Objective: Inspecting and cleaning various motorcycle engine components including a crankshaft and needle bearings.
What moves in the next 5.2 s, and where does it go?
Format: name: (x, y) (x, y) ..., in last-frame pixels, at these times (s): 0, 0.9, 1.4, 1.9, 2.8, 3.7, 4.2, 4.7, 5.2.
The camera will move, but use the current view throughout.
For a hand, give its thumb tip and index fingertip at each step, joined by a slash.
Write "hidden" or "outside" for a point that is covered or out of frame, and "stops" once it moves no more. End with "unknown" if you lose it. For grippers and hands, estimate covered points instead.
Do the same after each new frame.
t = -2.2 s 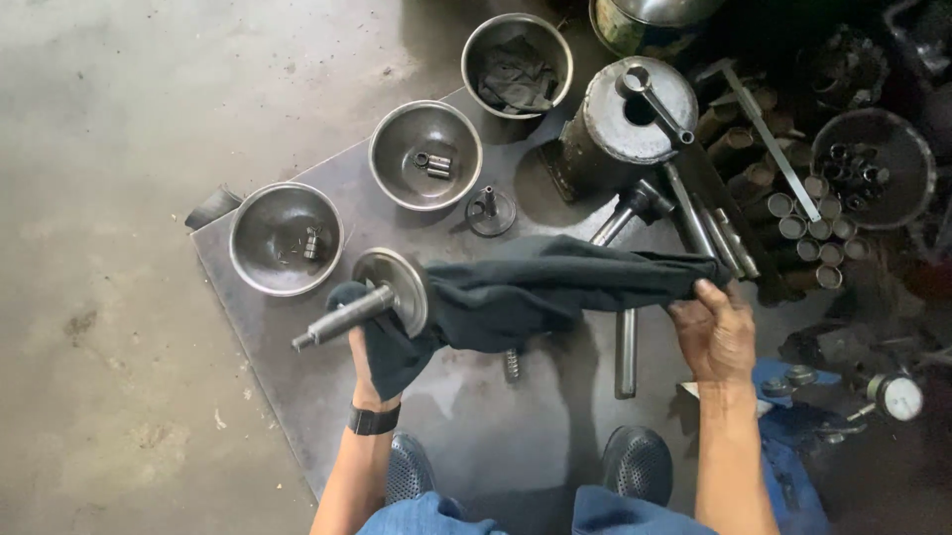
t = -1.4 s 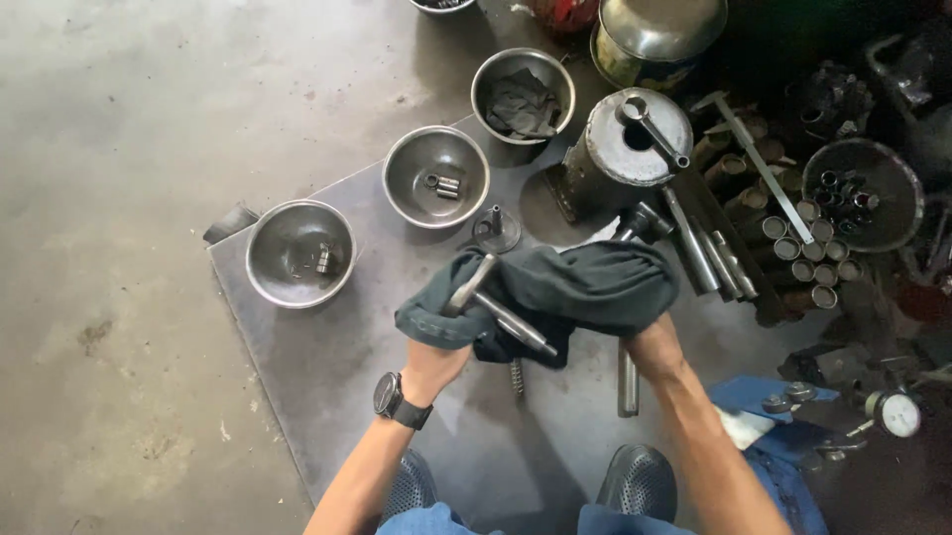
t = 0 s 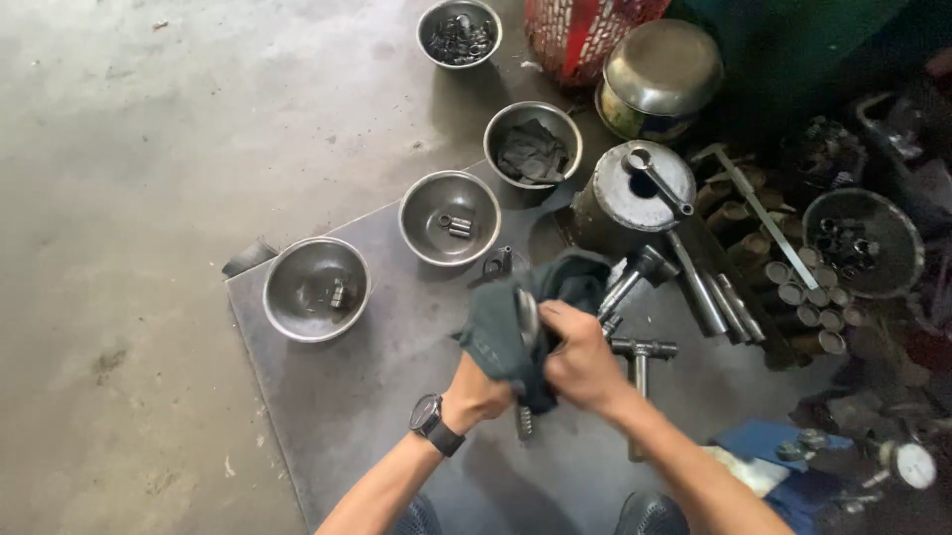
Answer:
dark green cleaning cloth: (521, 320) (505, 354) (528, 347) (494, 360) (496, 363) (513, 347) (504, 346) (502, 347) (514, 336)
crankshaft half with short shaft: (528, 315) (498, 311) (443, 346) (526, 345) (490, 325) (512, 310) (506, 340) (500, 369) (524, 347)
left hand: (530, 363)/(536, 332) (487, 353)/(492, 341) (436, 390)/(442, 381) (505, 392)/(506, 339) (490, 352)/(491, 342) (475, 320)/(506, 315) (494, 364)/(499, 342) (471, 339)/(482, 343) (481, 329)/(507, 337)
right hand: (535, 345)/(525, 312) (548, 368)/(546, 350) (669, 335)/(645, 324) (532, 389)/(514, 377) (528, 374)/(515, 372) (530, 338)/(522, 324) (527, 320)/(523, 318) (510, 339)/(495, 336) (549, 332)/(520, 327)

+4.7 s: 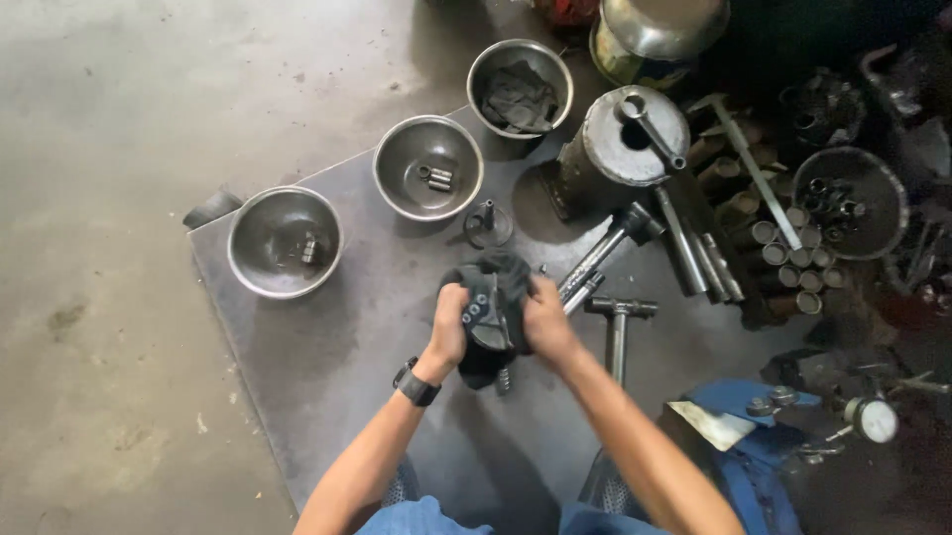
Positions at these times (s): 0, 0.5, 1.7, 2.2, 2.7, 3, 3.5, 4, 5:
dark green cleaning cloth: (494, 305) (507, 293) (497, 323) (506, 308) (496, 316) (498, 316) (477, 316) (465, 323) (490, 310)
crankshaft half with short shaft: (491, 327) (517, 305) (465, 289) (459, 282) (455, 277) (534, 290) (438, 155) (424, 180) (445, 177)
crankshaft half with long shaft: (488, 224) (488, 224) (488, 224) (488, 224) (488, 224) (488, 224) (488, 224) (485, 228) (476, 240)
left hand: (461, 296)/(473, 301) (473, 286)/(499, 295) (441, 302)/(444, 290) (497, 294)/(488, 298) (405, 271)/(439, 255) (475, 277)/(508, 273) (409, 302)/(449, 281) (395, 322)/(425, 304) (439, 272)/(464, 256)
right hand: (503, 297)/(487, 294) (546, 289)/(514, 284) (499, 369)/(496, 329) (537, 336)/(540, 289) (559, 321)/(593, 267) (526, 329)/(525, 287) (470, 157)/(458, 151) (446, 179)/(444, 174) (474, 231)/(484, 217)

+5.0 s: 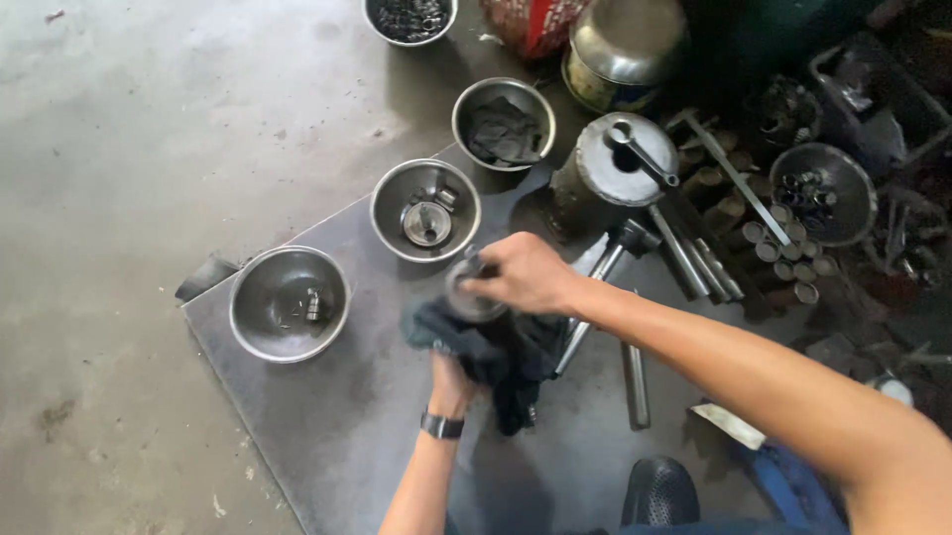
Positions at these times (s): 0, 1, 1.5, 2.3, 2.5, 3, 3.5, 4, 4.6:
dark green cleaning cloth: (491, 349) (480, 369) (555, 342) (508, 357) (492, 376) (498, 378) (491, 375) (503, 372) (503, 384)
crankshaft half with long shaft: (474, 288) (451, 333) (494, 326) (547, 370) (509, 354) (517, 347) (521, 357) (536, 363) (496, 342)
left hand: (436, 318)/(458, 298) (405, 335)/(437, 314) (451, 326)/(466, 311) (505, 363)/(501, 347) (481, 364)/(468, 352) (483, 370)/(480, 345) (483, 369)/(483, 357) (494, 367)/(501, 365) (484, 374)/(479, 363)
right hand: (471, 280)/(478, 263) (561, 301)/(550, 293) (618, 289)/(585, 285) (516, 323)/(507, 269) (527, 332)/(515, 291) (535, 316)/(510, 295) (520, 327)/(508, 290) (520, 329)/(500, 318) (533, 345)/(528, 332)

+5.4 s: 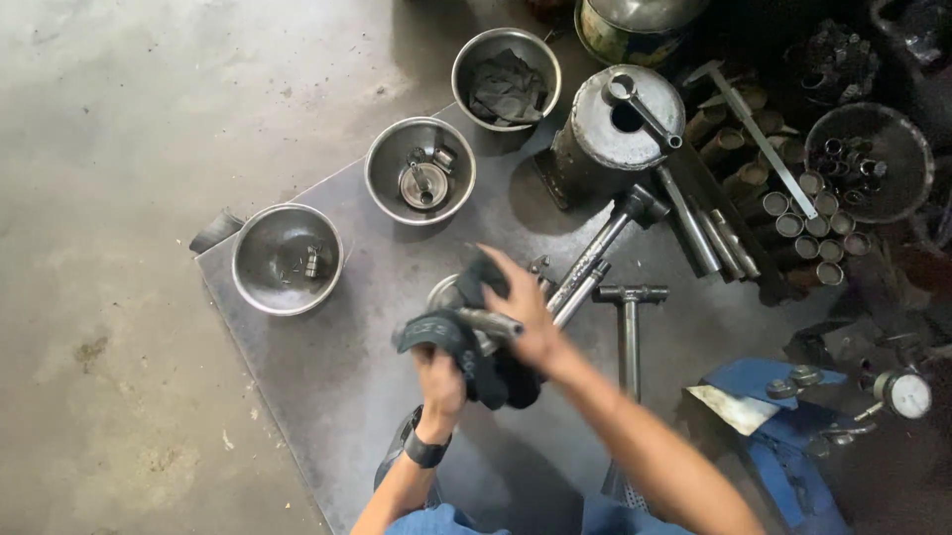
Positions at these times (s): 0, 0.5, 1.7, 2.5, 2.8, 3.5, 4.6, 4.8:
dark green cleaning cloth: (476, 349) (455, 317) (472, 308) (484, 336) (485, 332) (478, 333) (516, 310) (476, 301)
crankshaft half with long shaft: (464, 312) (480, 305) (514, 303) (483, 277) (423, 282) (445, 297) (478, 294) (483, 310)
left hand: (449, 338)/(449, 321) (456, 322)/(455, 292) (491, 315)/(496, 288) (470, 295)/(478, 287) (399, 299)/(412, 298) (414, 286)/(431, 292) (448, 304)/(458, 291) (478, 321)/(481, 316)
right hand: (479, 299)/(469, 256) (543, 304)/(521, 297) (510, 320)/(505, 303) (516, 327)/(502, 328) (557, 345)/(546, 343) (542, 320)/(536, 317) (566, 282)/(554, 275) (511, 280)/(515, 286)

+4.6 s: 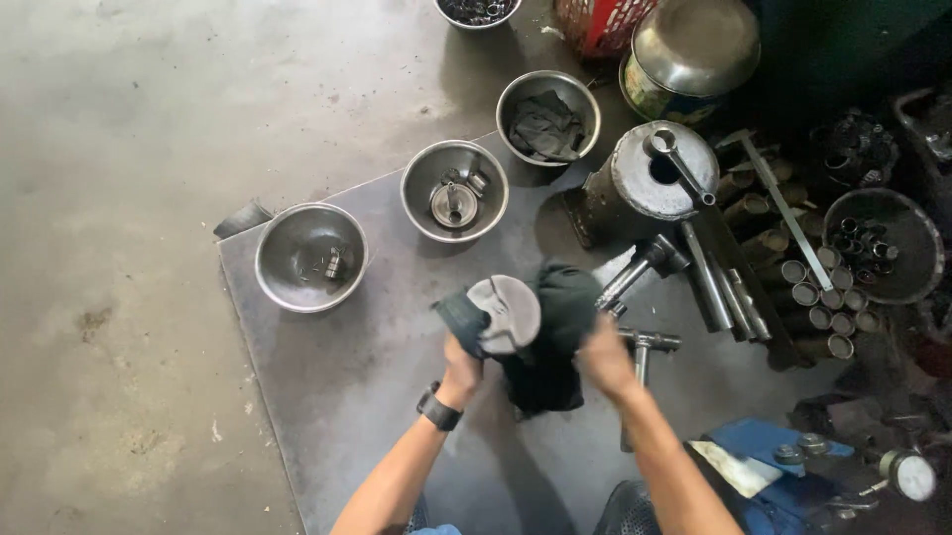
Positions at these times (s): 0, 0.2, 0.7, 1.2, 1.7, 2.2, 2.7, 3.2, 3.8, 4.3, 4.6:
dark green cleaning cloth: (538, 334) (500, 320) (505, 342) (492, 311) (490, 320) (492, 316) (491, 350) (509, 344) (488, 326) (515, 333) (514, 338)
crankshaft half with long shaft: (503, 314) (506, 330) (514, 373) (505, 327) (484, 298) (486, 320) hidden hidden (515, 304) (523, 104) (472, 178)
left hand: (473, 319)/(484, 307) (500, 340)/(505, 335) (492, 330)/(502, 327) (472, 316)/(482, 298) (490, 326)/(494, 328) (462, 333)/(466, 333) (463, 330)/(465, 322) (495, 313)/(492, 320) (460, 291)/(486, 284) (470, 305)/(497, 312) (448, 332)/(475, 337)
right hand: (591, 315)/(580, 306) (537, 304)/(539, 311) (522, 305)/(509, 307) (546, 303)/(516, 306) (517, 338)/(502, 364) (509, 373)/(514, 335) (512, 404)/(529, 383) (538, 369)/(535, 319) (532, 361)/(555, 291) (523, 149)/(529, 154) (480, 192)/(484, 191)

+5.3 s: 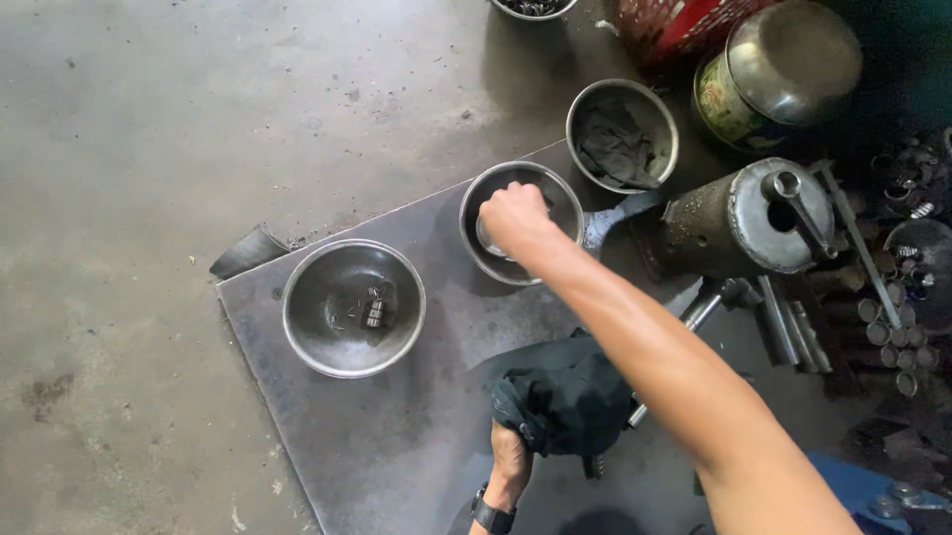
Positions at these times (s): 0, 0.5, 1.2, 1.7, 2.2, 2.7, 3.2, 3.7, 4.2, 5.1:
dark green cleaning cloth: (562, 398) (578, 382) (649, 315) (712, 280) (629, 122) hidden hidden hidden hidden (936, 215)
left hand: (513, 403)/(527, 387) (556, 398)/(547, 388) (738, 363)/(730, 336) (691, 358)/(701, 281) (608, 317)/(602, 277) (912, 473)/(947, 457) outside outside outside (938, 406)/(927, 379)
right hand: (504, 227)/(503, 224) (638, 341)/(605, 307) (756, 353)/(728, 318) (719, 319)/(715, 272) (619, 177)/(648, 134) outside outside outside outside outside

